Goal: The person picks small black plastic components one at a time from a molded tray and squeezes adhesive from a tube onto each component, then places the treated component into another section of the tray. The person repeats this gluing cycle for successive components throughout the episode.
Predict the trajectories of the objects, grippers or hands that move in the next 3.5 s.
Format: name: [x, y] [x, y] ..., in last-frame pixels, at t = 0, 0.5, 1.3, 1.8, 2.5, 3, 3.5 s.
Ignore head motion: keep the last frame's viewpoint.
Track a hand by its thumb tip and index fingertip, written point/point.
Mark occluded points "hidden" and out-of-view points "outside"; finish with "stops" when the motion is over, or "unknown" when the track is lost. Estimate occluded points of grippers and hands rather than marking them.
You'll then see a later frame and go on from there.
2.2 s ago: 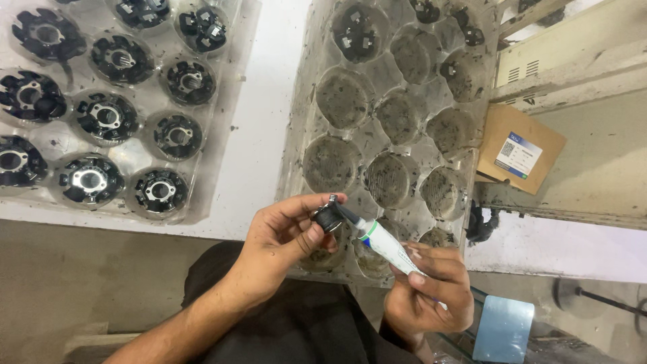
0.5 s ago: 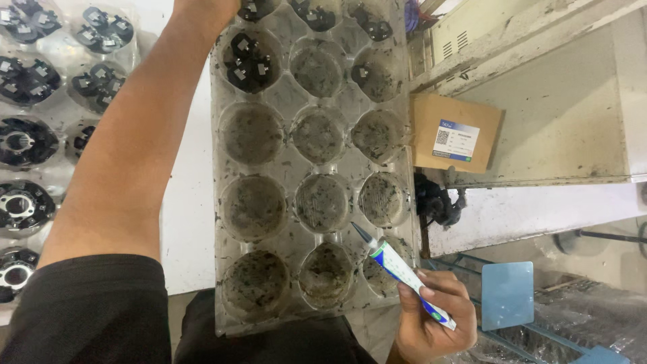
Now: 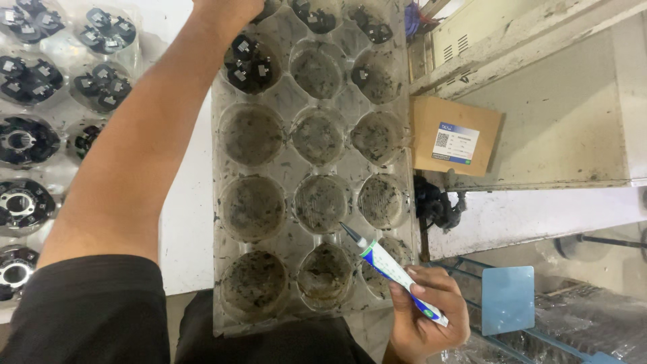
white and blue adhesive tube: [396, 274] [400, 293] [310, 356] [281, 362] [270, 357] [283, 352] [296, 356]
small black plastic component: hidden hidden [197, 299] [182, 318] [193, 298] [206, 292] [221, 300]
right hand: [393, 279]/[416, 286] [397, 295]/[420, 303] outside [304, 362]/outside outside [305, 357]/outside outside

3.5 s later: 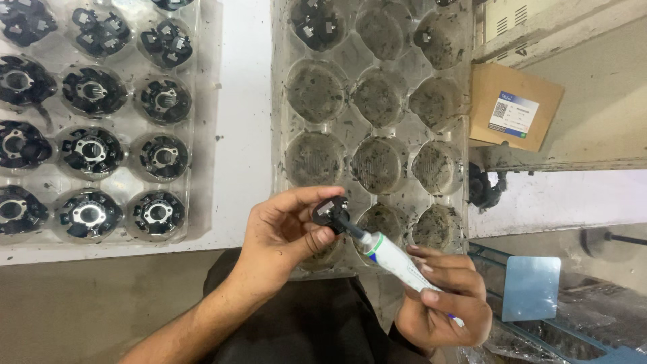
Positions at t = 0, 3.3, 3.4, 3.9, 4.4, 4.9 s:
white and blue adhesive tube: [402, 266] [521, 230] [519, 232] [504, 234] [509, 235] [463, 241]
small black plastic component: hidden hidden hidden hidden outside [385, 179]
left hand: [332, 235]/[335, 194] outside outside outside outside [387, 200]/[387, 158]
right hand: [409, 272]/[433, 285] [518, 236]/[541, 242] [515, 236]/[539, 244] [499, 239]/[522, 246] [517, 248]/[536, 248] [460, 253]/[488, 254]

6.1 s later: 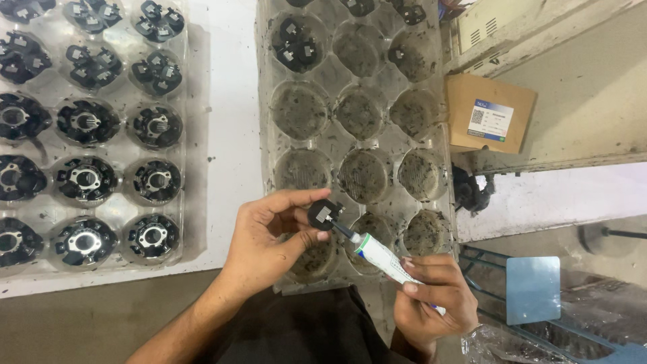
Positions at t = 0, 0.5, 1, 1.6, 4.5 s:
white and blue adhesive tube: [388, 263] [391, 255] [407, 256] [402, 255] [500, 240]
small black plastic component: [323, 214] [324, 204] [340, 215] [340, 218] hidden
left hand: [323, 233]/[328, 193] [324, 225]/[327, 184] [338, 232]/[346, 198] [337, 233]/[347, 205] unknown
right hand: [408, 273]/[414, 281] [409, 261]/[415, 272] [412, 258]/[434, 277] [410, 255]/[424, 274] [499, 245]/[523, 252]

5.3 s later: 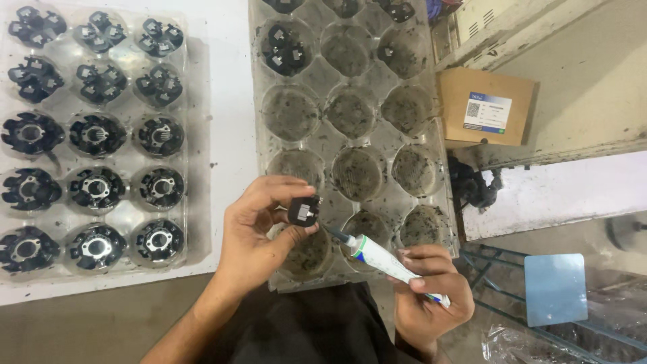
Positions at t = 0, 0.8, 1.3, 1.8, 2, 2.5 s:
white and blue adhesive tube: [386, 263] [358, 270] [362, 274] [364, 270] [364, 266] [380, 262]
small black plastic component: [303, 210] [294, 223] [299, 225] [299, 220] [305, 221] [323, 229]
left hand: [310, 224]/[309, 187] [296, 240]/[297, 201] [304, 243]/[303, 202] [306, 239]/[304, 200] [310, 238]/[311, 203] [324, 247]/[330, 215]
right hand: [391, 267]/[421, 279] [375, 274]/[381, 288] [378, 280]/[384, 293] [381, 276]/[384, 289] [378, 271]/[388, 283] [387, 265]/[406, 280]

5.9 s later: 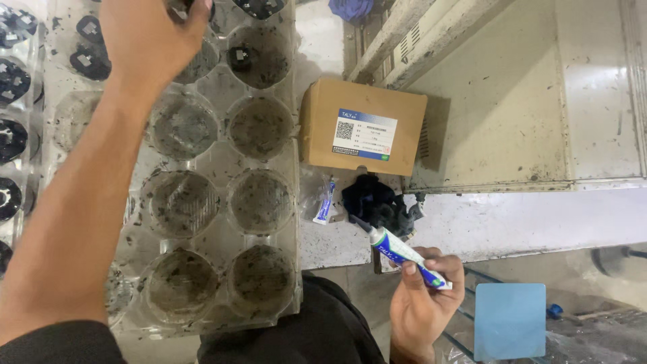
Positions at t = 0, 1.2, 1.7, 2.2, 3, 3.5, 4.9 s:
white and blue adhesive tube: [402, 255] [118, 352] outside outside outside outside outside
right hand: [408, 264]/[426, 265] [127, 353]/outside outside outside outside outside outside

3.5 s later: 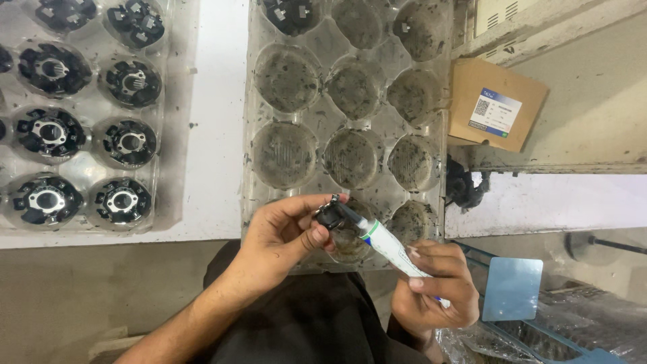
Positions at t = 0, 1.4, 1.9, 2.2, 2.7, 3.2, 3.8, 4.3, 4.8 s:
white and blue adhesive tube: [394, 252] [467, 283] [498, 300] [577, 309] outside [585, 228] [543, 217] [556, 217] [569, 222]
gray work glove with white cuff: [474, 192] [474, 192] [474, 192] [474, 192] [474, 192] [481, 193] [463, 188] [455, 186] [467, 189]
right hand: [401, 253]/[423, 275] [464, 288]/[482, 311] [496, 307]/[513, 331] [575, 313]/[590, 335] outside [587, 232]/[595, 236] [545, 219]/[547, 213] [557, 221]/[562, 210] [593, 231]/[585, 218]

